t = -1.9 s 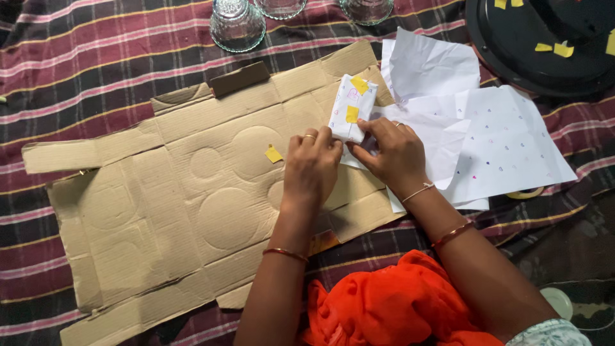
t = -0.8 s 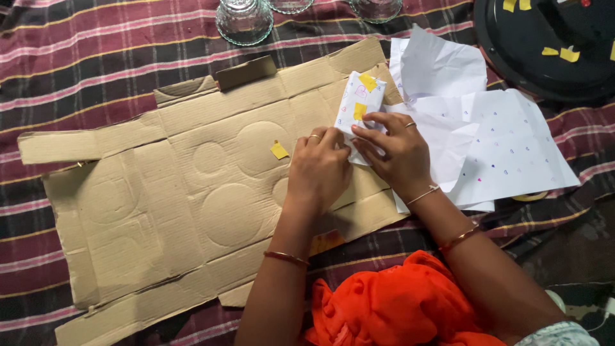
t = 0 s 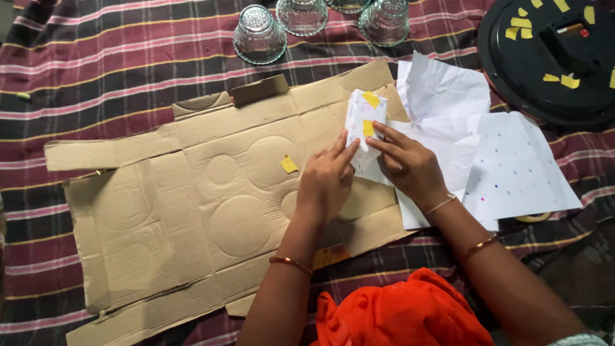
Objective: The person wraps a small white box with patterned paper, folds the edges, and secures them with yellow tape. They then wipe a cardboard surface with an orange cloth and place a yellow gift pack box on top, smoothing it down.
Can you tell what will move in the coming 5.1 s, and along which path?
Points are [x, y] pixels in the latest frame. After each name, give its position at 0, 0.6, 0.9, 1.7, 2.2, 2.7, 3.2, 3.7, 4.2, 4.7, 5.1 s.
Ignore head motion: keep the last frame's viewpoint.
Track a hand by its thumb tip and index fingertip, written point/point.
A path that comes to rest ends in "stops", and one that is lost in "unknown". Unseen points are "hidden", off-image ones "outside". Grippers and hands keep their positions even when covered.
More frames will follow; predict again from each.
small box wrapped in patterned paper: [366, 120] [371, 150] [374, 156] [378, 159] [378, 164] [376, 168] [376, 170] [376, 172] [371, 180] [362, 167] [360, 169]
left hand: [348, 169]/[358, 139] [369, 172]/[368, 144] [371, 173]/[365, 142] [372, 175]/[379, 154] [371, 181]/[383, 169] [375, 185]/[376, 169] [381, 181]/[376, 172] [378, 178]/[372, 172] [376, 189]/[371, 186] [359, 199]/[357, 182] [356, 218]/[364, 191]
right hand: [382, 153]/[368, 138] [385, 171]/[388, 136] [381, 174]/[391, 132] [378, 177]/[402, 130] [379, 180]/[388, 161] [377, 183]/[382, 165] [377, 183]/[384, 172] [383, 181]/[383, 169] [385, 190]/[382, 176] [381, 201]/[380, 185] [380, 201]/[371, 186]

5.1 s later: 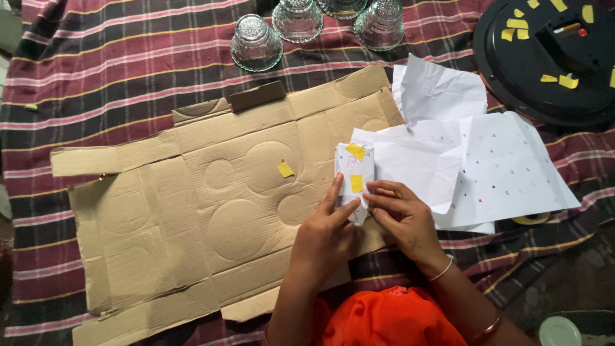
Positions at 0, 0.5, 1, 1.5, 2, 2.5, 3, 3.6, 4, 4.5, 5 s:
small piece of yellow tape: [285, 169] [285, 169] [285, 169] [285, 169] [289, 175] hidden hidden [357, 205] stops
left hand: [351, 228]/[359, 201] [350, 217]/[355, 196] [348, 212]/[351, 209] [355, 212]/[352, 207] [296, 185]/[290, 185] [292, 181]/[293, 184] [321, 197]/[316, 197] [353, 219]/[350, 209] [359, 222]/[352, 208] [346, 219]/[356, 199] [348, 216]/[356, 198]
right hand: [376, 211]/[367, 195] [369, 221]/[363, 198] [365, 213]/[360, 198] [364, 215]/[357, 197] [364, 213]/[359, 200] [365, 212]/[360, 198] stops

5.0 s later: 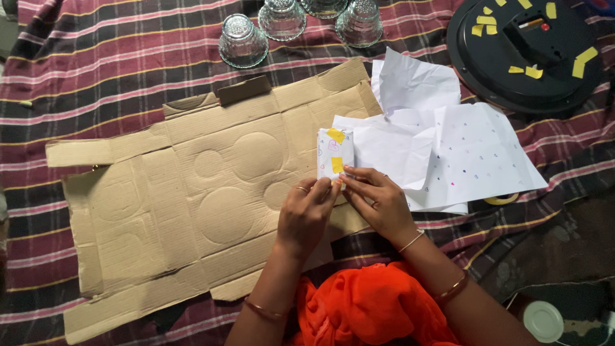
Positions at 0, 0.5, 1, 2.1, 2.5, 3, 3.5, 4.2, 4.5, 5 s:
left hand: [330, 198]/[337, 180] [336, 196]/[338, 180] [340, 190]/[338, 178] [331, 193]/[339, 179] [336, 191]/[339, 182] stops
right hand: [349, 192]/[341, 176] [346, 196]/[346, 163] [350, 193]/[348, 162] [349, 193]/[349, 162] [352, 180]/[349, 173] [346, 181]/[351, 172] [349, 179]/[350, 171] [348, 180]/[352, 175] stops

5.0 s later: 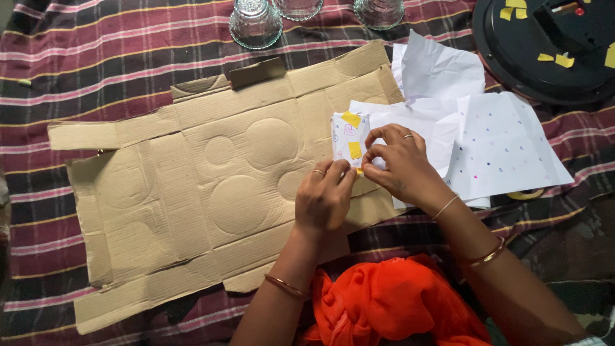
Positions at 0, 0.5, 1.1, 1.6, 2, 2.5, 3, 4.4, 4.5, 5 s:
small box wrapped in patterned paper: [351, 142] [350, 143] [347, 142] [346, 142] [344, 137] [345, 141] [347, 169] [350, 166] [349, 165] [441, 46]
left hand: [349, 179]/[352, 169] [354, 179]/[352, 171] [345, 180]/[351, 169] [346, 185]/[356, 163] [349, 178]/[347, 142] [351, 176]/[341, 149] [316, 155]/[324, 155] [356, 187]/[318, 142] [355, 185]/[317, 141] [346, 177]/[314, 135]
right hand: [367, 171]/[371, 167] [373, 172]/[378, 170] [373, 168]/[370, 159] [370, 175]/[366, 161] [370, 174]/[368, 149] [372, 183]/[369, 157] [359, 199]/[371, 140] [353, 189]/[371, 141] [355, 189]/[369, 142] [443, 80]/[472, 48]

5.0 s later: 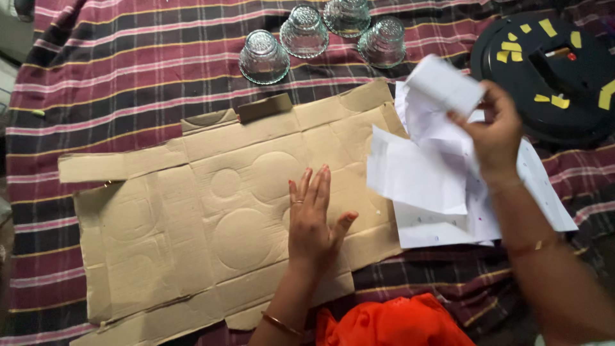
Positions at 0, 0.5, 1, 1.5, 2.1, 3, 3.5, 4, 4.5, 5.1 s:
small box wrapped in patterned paper: [446, 86] [460, 63] [462, 69] stops
orange cloth: [394, 325] [394, 325] [394, 325] [394, 325] [394, 311] [332, 276] [347, 292] [368, 275] [363, 267] [368, 269]
flattened cardboard box: [239, 214] [239, 214] [239, 214] [239, 214] [239, 214] [239, 214] [252, 212] [289, 199] stops
roll of yellow tape: [533, 232] [533, 232] [533, 232] [533, 232] [533, 232] [533, 232] [533, 232] [533, 232] [543, 236] [555, 240]
plain white paper sheet: [418, 173] [418, 173] [418, 173] [477, 196] [505, 211] [509, 210] [489, 204] [518, 216] stops
left hand: [358, 212]/[325, 169] [388, 237]/[371, 183] [400, 241]/[380, 190] [409, 334]/[405, 269] [324, 299]/[317, 275] [402, 258]/[395, 218] [378, 240]/[383, 210] [425, 228]/[430, 196] [431, 232]/[426, 194] [433, 232]/[427, 195]
right hand: [449, 117]/[476, 89] [453, 81]/[491, 60] [392, 166]/[405, 125] [402, 195]/[410, 155] [426, 188]/[439, 154] [443, 183]/[451, 150] [407, 182]/[413, 148] [443, 160]/[431, 136] [551, 183]/[535, 182] [557, 258]/[563, 246]

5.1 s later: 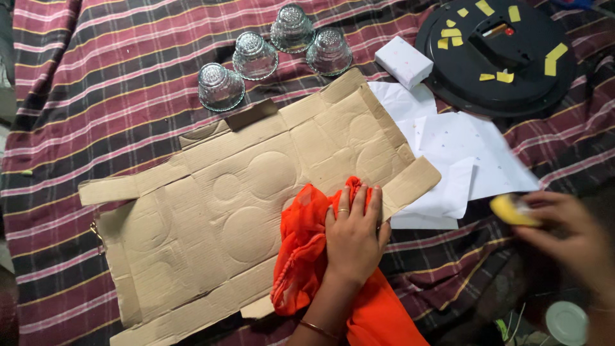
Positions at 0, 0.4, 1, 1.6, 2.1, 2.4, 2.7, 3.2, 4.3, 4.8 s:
orange cloth: [325, 264] [321, 267] [317, 275] [276, 294] [276, 307] [294, 260] [288, 244] [317, 229] [308, 237] [334, 233]
flattened cardboard box: [248, 210] [248, 210] [247, 208] [237, 219] [242, 225] [249, 221] stops
roll of yellow tape: [515, 210] [491, 174] [438, 169] [443, 168] stops
left hand: [387, 220]/[375, 186] [382, 219]/[369, 183] [332, 215]/[328, 195] [351, 271]/[323, 226] [222, 233]/[224, 224] [306, 214]/[292, 181] [259, 178]/[236, 148] [274, 149]/[239, 125] [238, 163]/[205, 147] [296, 187]/[285, 147]
right hand: [520, 228]/[526, 215] [494, 201]/[501, 188] [439, 180]/[447, 177] [422, 168]/[412, 153] [343, 193]/[337, 164] [305, 173]/[305, 144] [325, 161]/[325, 138] [332, 158]/[330, 136] stops

